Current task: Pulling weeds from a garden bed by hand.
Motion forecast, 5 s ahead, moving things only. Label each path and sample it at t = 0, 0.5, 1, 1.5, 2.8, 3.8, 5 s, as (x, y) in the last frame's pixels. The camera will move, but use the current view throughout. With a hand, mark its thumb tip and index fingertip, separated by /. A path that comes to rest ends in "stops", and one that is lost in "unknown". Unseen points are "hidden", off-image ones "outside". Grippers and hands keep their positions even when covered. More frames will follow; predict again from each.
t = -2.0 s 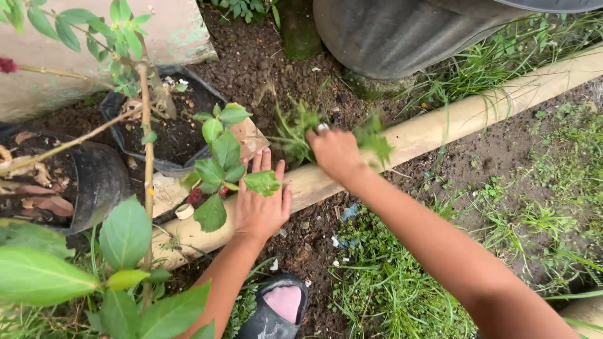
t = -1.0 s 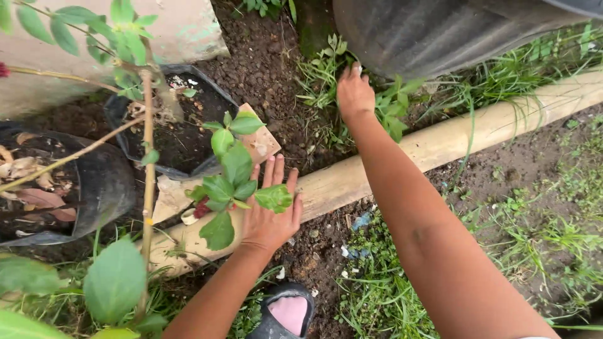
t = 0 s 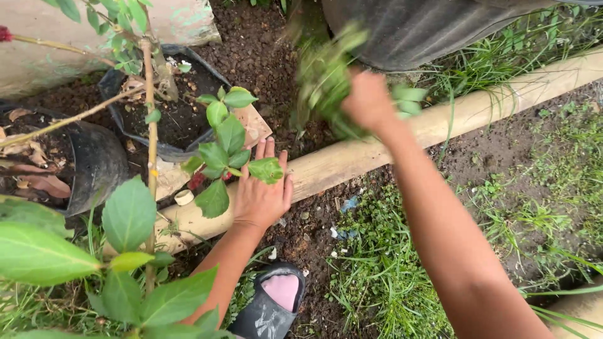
long bamboo pole: (372, 152) (372, 152) (372, 152) (372, 152) (372, 152) (428, 158) (412, 219)
bunch of broad-leaved weeds: (337, 85) (340, 113) (307, 118) (352, 192) hidden hidden hidden
left hand: (290, 176)/(282, 152) (291, 178)/(283, 151) (287, 174)/(280, 149) (210, 221)/(216, 200) (115, 314)/(117, 304) (367, 205)/(384, 152) (338, 279)/(350, 226)
right hand: (357, 103)/(352, 97) (356, 130)/(341, 104) (307, 122)/(307, 117) (346, 209)/(337, 185) outside (449, 131)/(444, 124) (424, 183)/(429, 183)

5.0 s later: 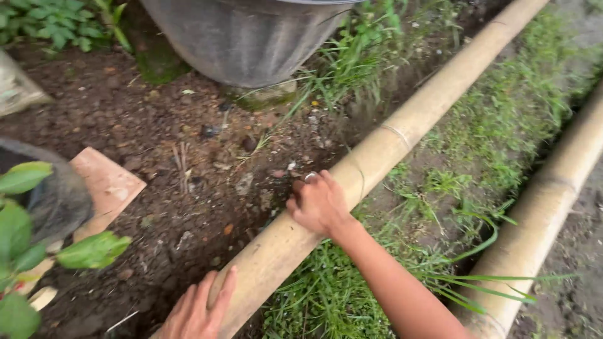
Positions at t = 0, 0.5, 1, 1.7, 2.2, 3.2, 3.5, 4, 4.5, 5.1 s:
long bamboo pole: (292, 237) (276, 229) (279, 222) (295, 215) (296, 211) (325, 191) (335, 179) (335, 178) (322, 192) (333, 183)
clump of grass and leafy weeds: (353, 58) (353, 58) (353, 58) (353, 58) (361, 61) (370, 72) (362, 71) (375, 69) (356, 88) (362, 70)
left hand: (230, 328)/(230, 266) (219, 314)/(224, 242) (245, 291)/(248, 223) (250, 292)/(253, 221) (251, 292)/(253, 220) (315, 238)/(324, 179) (316, 222)/(326, 164) (308, 226)/(321, 169) (314, 225)/(324, 168) (310, 229)/(322, 173)
right hand: (290, 200)/(299, 196) (281, 184)/(273, 171) (258, 160)/(257, 154) (322, 105)/(321, 100) (325, 98)/(333, 104) (344, 94)/(345, 82) (343, 101)/(346, 108) (354, 125)/(352, 126) (333, 130)/(339, 126) (338, 94)/(331, 77)

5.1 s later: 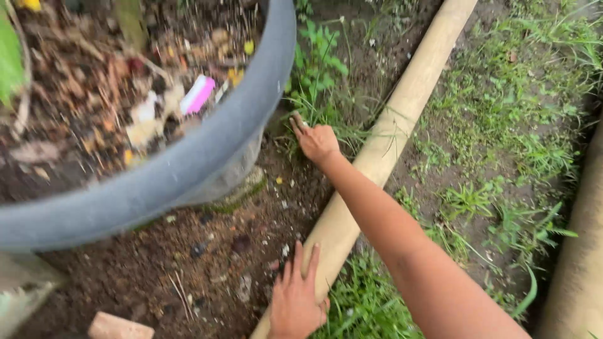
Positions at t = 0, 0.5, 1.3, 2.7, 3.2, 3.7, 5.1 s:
long bamboo pole: (332, 240) (331, 235) (330, 235) (326, 255) (328, 247) (330, 239) (316, 242)
clump of grass and leafy weeds: (322, 99) (319, 96) (323, 95) (334, 109) (336, 147) (368, 177) (471, 207)
left hand: (322, 303)/(313, 242) (315, 298)/(309, 239) (320, 292)/(308, 236) (299, 299)/(299, 272) unknown
right hand: (308, 137)/(295, 122) (312, 129)/(316, 132) (312, 115)/(313, 103) (303, 114)/(309, 116) (318, 147)/(318, 145) (362, 166)/(356, 159) (491, 207)/(488, 183)

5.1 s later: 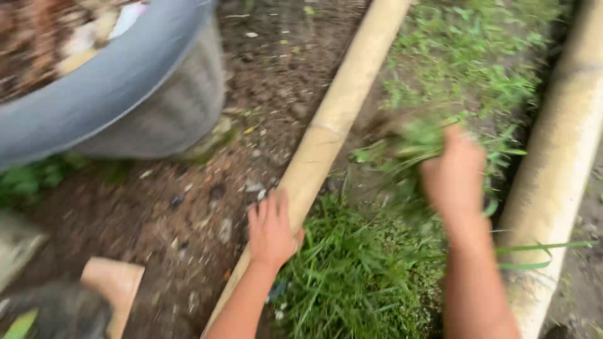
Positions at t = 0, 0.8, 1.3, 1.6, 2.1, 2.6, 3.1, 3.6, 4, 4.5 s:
long bamboo pole: (290, 202) (280, 235) (261, 237) (256, 233) stops
clump of grass and leafy weeds: (419, 155) (278, 158) (279, 137) (274, 122) (179, 309) outside outside hidden hidden hidden
left hand: (298, 230)/(278, 188) (271, 307)/(238, 253) (255, 303)/(221, 249) (254, 308)/(213, 255) (165, 309)/(186, 288) outside outside outside outside outside
right hand: (438, 154)/(435, 132) (266, 140)/(267, 137) (265, 115)/(271, 112) (270, 107)/(266, 102) (212, 293)/(172, 281) outside outside outside outside outside

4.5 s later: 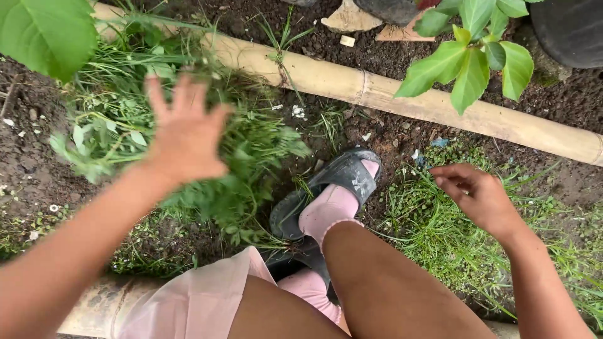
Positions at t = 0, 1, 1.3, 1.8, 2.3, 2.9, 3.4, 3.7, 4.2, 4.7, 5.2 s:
bunch of long grass blades: hidden hidden (533, 290) (533, 290) (533, 290) (498, 289) (480, 286) (493, 306) outside (486, 327) (483, 323)
left hand: (220, 168)/(231, 117) (279, 245)/(267, 217) (246, 232)/(245, 225) (319, 184)/(318, 185) (413, 224)/(408, 213) (408, 220)/(403, 209) (469, 234)/(474, 229) (445, 239)/(456, 239) stops
right hand: (439, 183)/(433, 173) (425, 174)/(419, 164) (455, 184)/(451, 175) (406, 225)/(404, 217) (534, 274)/(535, 258) (472, 271)/(471, 270) (461, 247)/(457, 254) (470, 265)/(468, 267) (564, 309)/(564, 312) (469, 286)/(466, 287) (463, 282)/(459, 278)

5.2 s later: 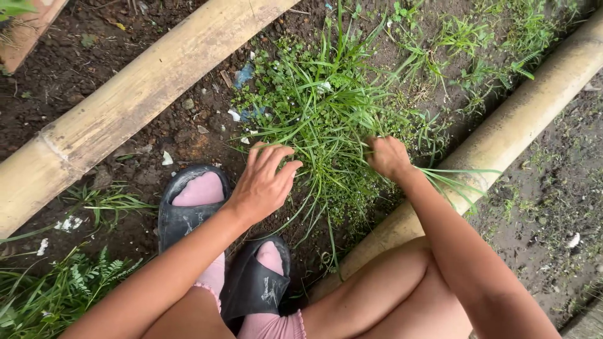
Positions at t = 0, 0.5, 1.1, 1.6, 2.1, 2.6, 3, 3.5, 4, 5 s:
bunch of long grass blades: (410, 168) (495, 114) (393, 123) (336, 165) (340, 135) (376, 180) (345, 161) (347, 159) (361, 129) (365, 124)
left hand: (292, 174)/(297, 162) (281, 174)/(285, 162) (284, 169)/(287, 157) (266, 157)/(270, 143) (254, 163)/(258, 149) (257, 178)/(260, 161) stops
right hand: (372, 151)/(368, 147) (491, 109)/(485, 100) (377, 118)/(390, 122) (300, 157)/(291, 139) (297, 133)/(300, 134) (336, 177)/(334, 169) (303, 149)/(293, 127) (309, 156)/(301, 149) (331, 102)/(325, 78) (329, 114)/(339, 117)

